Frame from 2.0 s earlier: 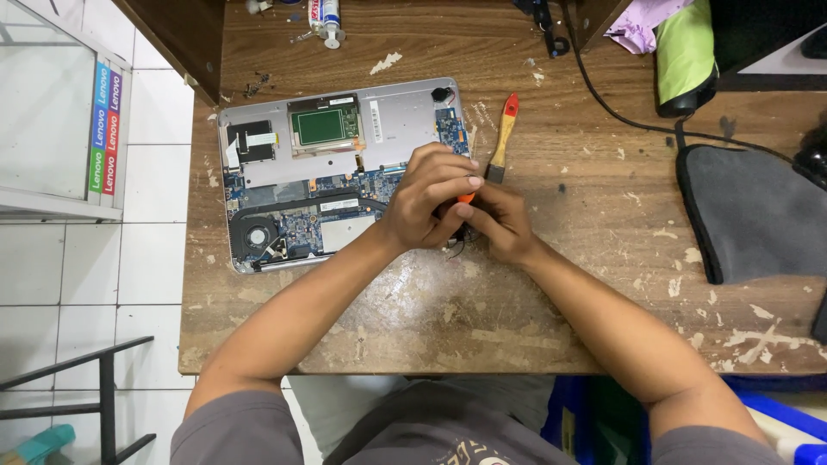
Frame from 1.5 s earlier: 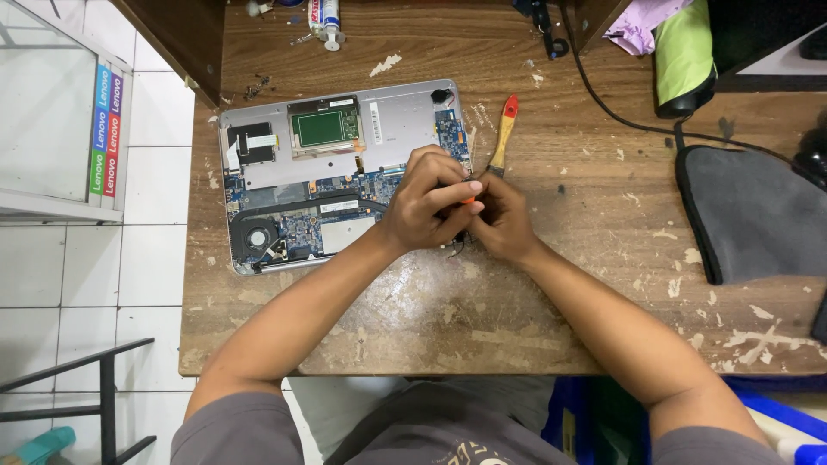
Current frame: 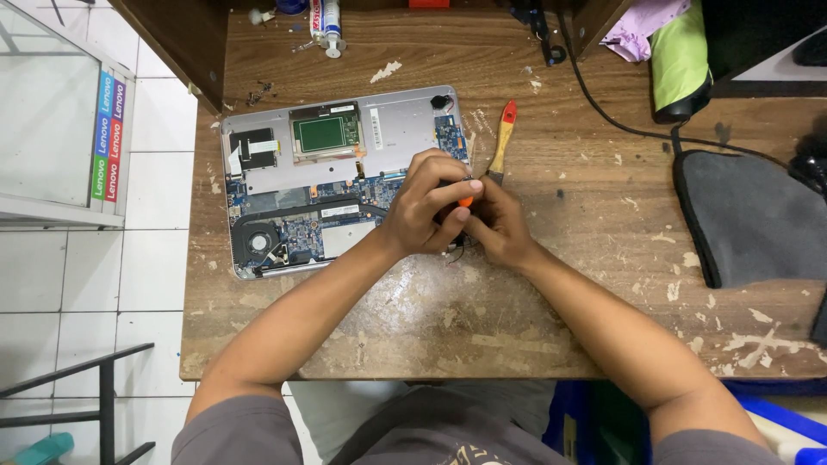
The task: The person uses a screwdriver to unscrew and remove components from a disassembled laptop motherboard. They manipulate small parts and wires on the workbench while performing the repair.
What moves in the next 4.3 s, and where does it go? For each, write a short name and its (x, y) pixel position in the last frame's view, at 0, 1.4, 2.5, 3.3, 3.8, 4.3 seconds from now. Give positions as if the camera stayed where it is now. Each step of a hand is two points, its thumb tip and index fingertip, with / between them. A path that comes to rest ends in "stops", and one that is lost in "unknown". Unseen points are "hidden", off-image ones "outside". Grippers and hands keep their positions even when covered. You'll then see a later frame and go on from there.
left hand: (468, 210)/(483, 184) (484, 201)/(470, 189) (482, 216)/(471, 197) (470, 220)/(478, 195) (481, 215)/(467, 201) (467, 212)/(477, 199)

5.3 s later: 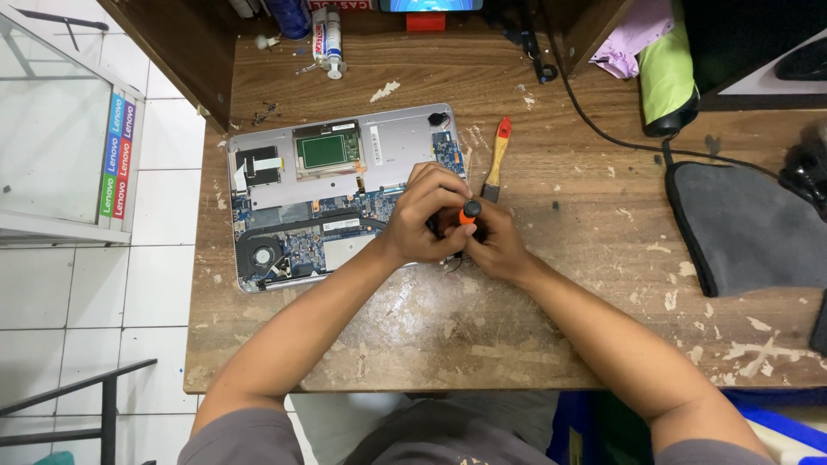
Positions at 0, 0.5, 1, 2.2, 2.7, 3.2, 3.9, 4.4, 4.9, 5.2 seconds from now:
left hand: (477, 227)/(469, 210) (470, 226)/(478, 210) (474, 227)/(487, 204) (478, 228)/(475, 212) (462, 226)/(482, 205) (479, 233)/(475, 196) (459, 229)/(473, 200) (475, 228)/(477, 203) (469, 224)/(477, 201) (464, 230)/(478, 200)

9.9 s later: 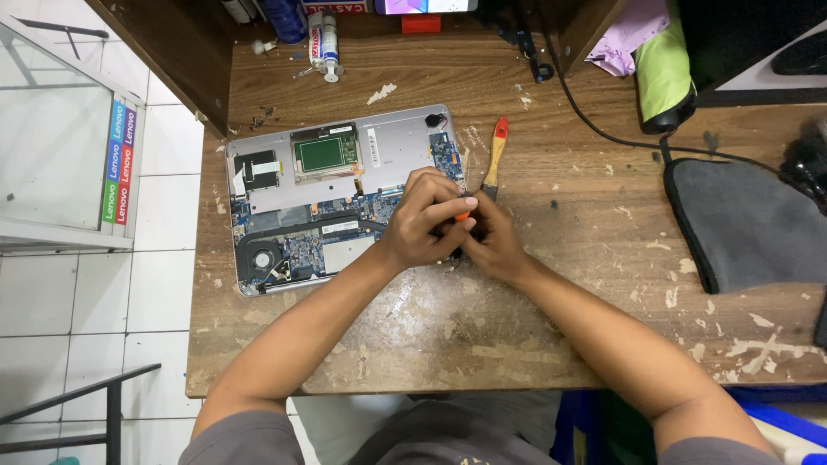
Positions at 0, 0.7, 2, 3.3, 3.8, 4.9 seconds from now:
left hand: (470, 222)/(475, 200) (479, 231)/(460, 213) (471, 233)/(466, 211) (474, 226)/(461, 210) (475, 230)/(472, 211) (480, 226)/(468, 206)
right hand: (453, 226)/(447, 211) (446, 230)/(454, 227) (447, 227)/(447, 224) (455, 227)/(433, 216) (443, 231)/(436, 230) (446, 227)/(449, 224)

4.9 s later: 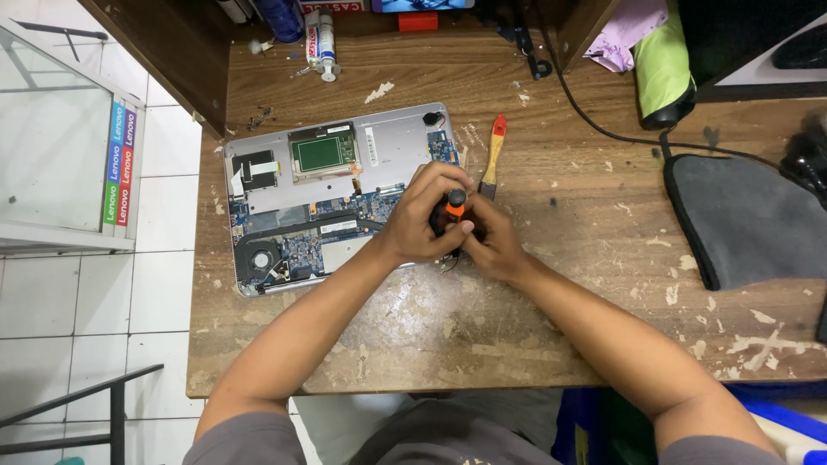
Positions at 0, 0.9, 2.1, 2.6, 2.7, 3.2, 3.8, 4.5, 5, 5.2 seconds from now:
orange and black screwdriver: (455, 209) (456, 213) (484, 186) (475, 181) (472, 182) (482, 176) (513, 167) (506, 171) stops
opened silver laptop: (345, 198) (345, 198) (345, 198) (345, 198) (345, 198) (345, 198) (345, 198) (345, 198) (348, 207) (358, 218)
small wired connector part: (446, 264) (446, 264) (446, 264) (451, 261) (453, 255) (438, 215) (433, 202) (434, 201) (495, 300) (510, 331)
left hand: (480, 222)/(468, 202) (454, 222)/(476, 204) (443, 190)/(456, 200) (441, 257)/(461, 240) (450, 255)/(459, 244) (455, 226)/(456, 220) (448, 204)/(451, 204) (447, 203)/(448, 209) (497, 301)/(490, 301) (510, 326)/(496, 324)
right hand: (447, 224)/(450, 221) (449, 226)/(442, 219) (483, 193)/(463, 193) (476, 192)/(466, 196) (474, 193)/(465, 195) (475, 184)/(483, 169) (503, 183)/(523, 153) (501, 190)/(516, 153) stops

